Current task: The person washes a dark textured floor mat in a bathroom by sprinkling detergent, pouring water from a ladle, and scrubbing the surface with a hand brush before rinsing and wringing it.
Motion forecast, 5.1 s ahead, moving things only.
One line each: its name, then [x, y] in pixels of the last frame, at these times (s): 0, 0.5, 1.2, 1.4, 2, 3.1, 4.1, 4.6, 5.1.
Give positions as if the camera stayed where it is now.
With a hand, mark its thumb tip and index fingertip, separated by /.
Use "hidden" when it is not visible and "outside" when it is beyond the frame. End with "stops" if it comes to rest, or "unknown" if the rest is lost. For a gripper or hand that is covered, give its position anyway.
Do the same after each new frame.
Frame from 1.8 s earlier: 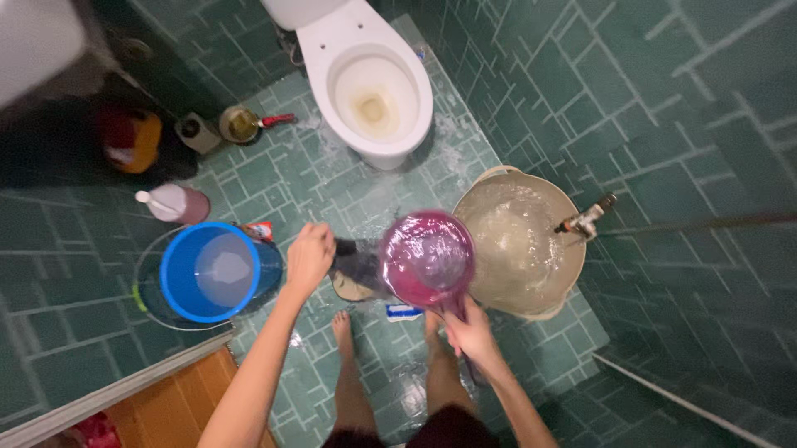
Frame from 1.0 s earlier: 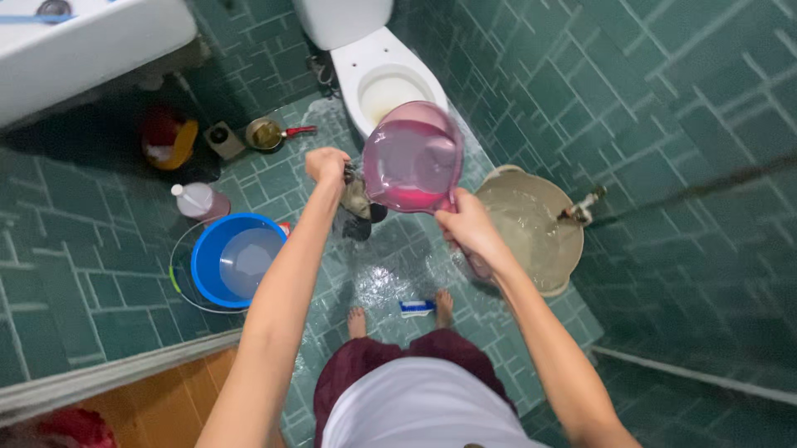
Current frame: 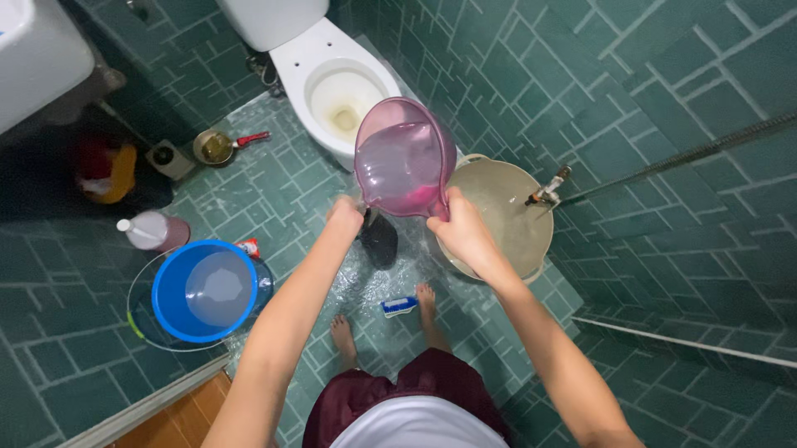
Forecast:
dark gray floor mat: [377, 236] [378, 224] [395, 210] [408, 209] [426, 235] [371, 214] [356, 240] [362, 227] [355, 217]
translucent purple water ladle: [403, 159] [421, 149] [492, 200] [527, 222] [498, 227] [458, 149] [395, 148] [392, 142] [386, 123]
left hand: [349, 199]/[351, 195] [352, 197]/[356, 193] [362, 200]/[369, 196] [375, 207]/[376, 195] [405, 265]/[406, 261] [368, 183]/[357, 188] [356, 198]/[347, 200] [347, 196]/[346, 200] [346, 182]/[333, 195]
right hand: [431, 219]/[441, 204] [447, 210]/[459, 192] [506, 219]/[506, 224] [531, 230]/[532, 235] [497, 237]/[497, 242] [484, 193]/[485, 201] [424, 195]/[430, 197] [426, 190]/[438, 183] [419, 182]/[429, 174]

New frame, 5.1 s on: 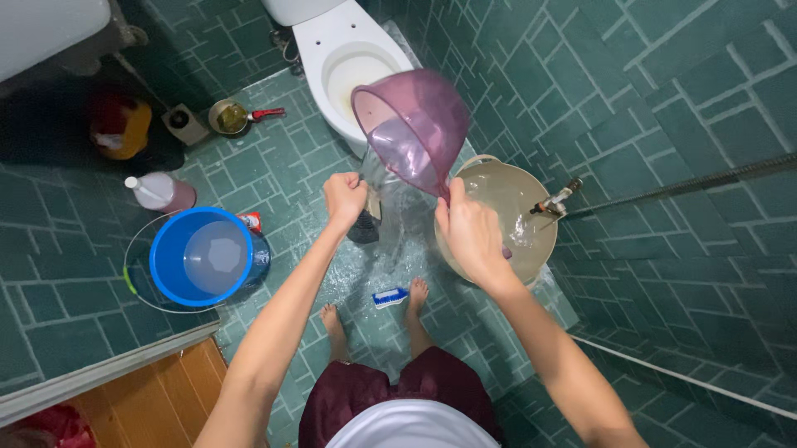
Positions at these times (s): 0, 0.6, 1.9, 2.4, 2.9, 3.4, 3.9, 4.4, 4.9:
dark gray floor mat: [367, 218] [395, 202] [378, 196] [393, 198] [436, 171] [415, 172] [405, 129] [407, 185] [417, 215]
translucent purple water ladle: [413, 128] [488, 205] [491, 231] [491, 231] [491, 231] [491, 231] [491, 231] [486, 225] [502, 220]
left hand: [363, 181]/[347, 192] [392, 161]/[368, 176] [321, 153]/[334, 145] [332, 153]/[346, 147] [448, 130]/[444, 118] [428, 133]/[424, 113] [411, 107]/[391, 95] [408, 174]/[396, 167] [414, 207]/[402, 204]
right hand: [441, 201]/[452, 193] [455, 260]/[480, 202] [490, 251]/[439, 222] [456, 183]/[458, 176] [400, 291]/[389, 266] [388, 264]/[388, 256] [448, 208]/[442, 186] [506, 254]/[518, 250] [500, 255]/[504, 255]

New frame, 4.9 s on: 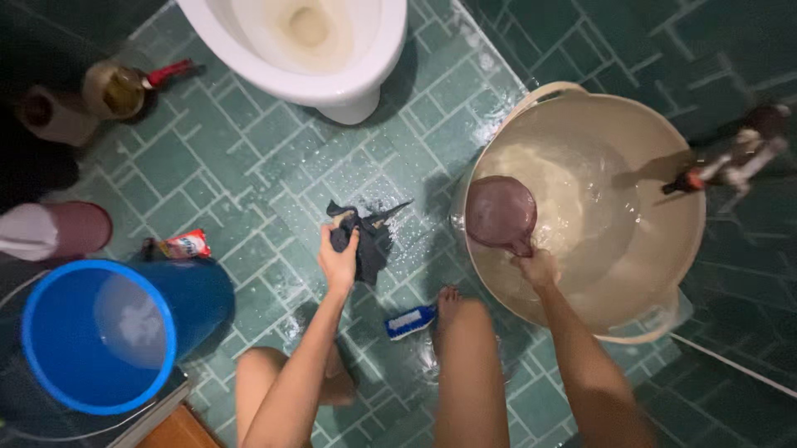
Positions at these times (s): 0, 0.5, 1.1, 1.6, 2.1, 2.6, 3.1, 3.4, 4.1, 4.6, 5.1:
dark gray floor mat: [361, 240] [315, 271] [194, 316] [113, 330] [97, 329] outside [95, 374] outside outside outside [108, 327]
translucent purple water ladle: [501, 213] [500, 239] hidden hidden hidden [421, 290] [446, 365] stops
left hand: [353, 231]/[333, 229] [318, 258]/[286, 250] [189, 264]/[156, 222] [82, 274]/[78, 258] [83, 286]/[68, 260] outside outside outside outside outside outside
right hand: [506, 262]/[511, 258] [534, 307]/[556, 296] outside/[354, 382] outside/[113, 418] unknown

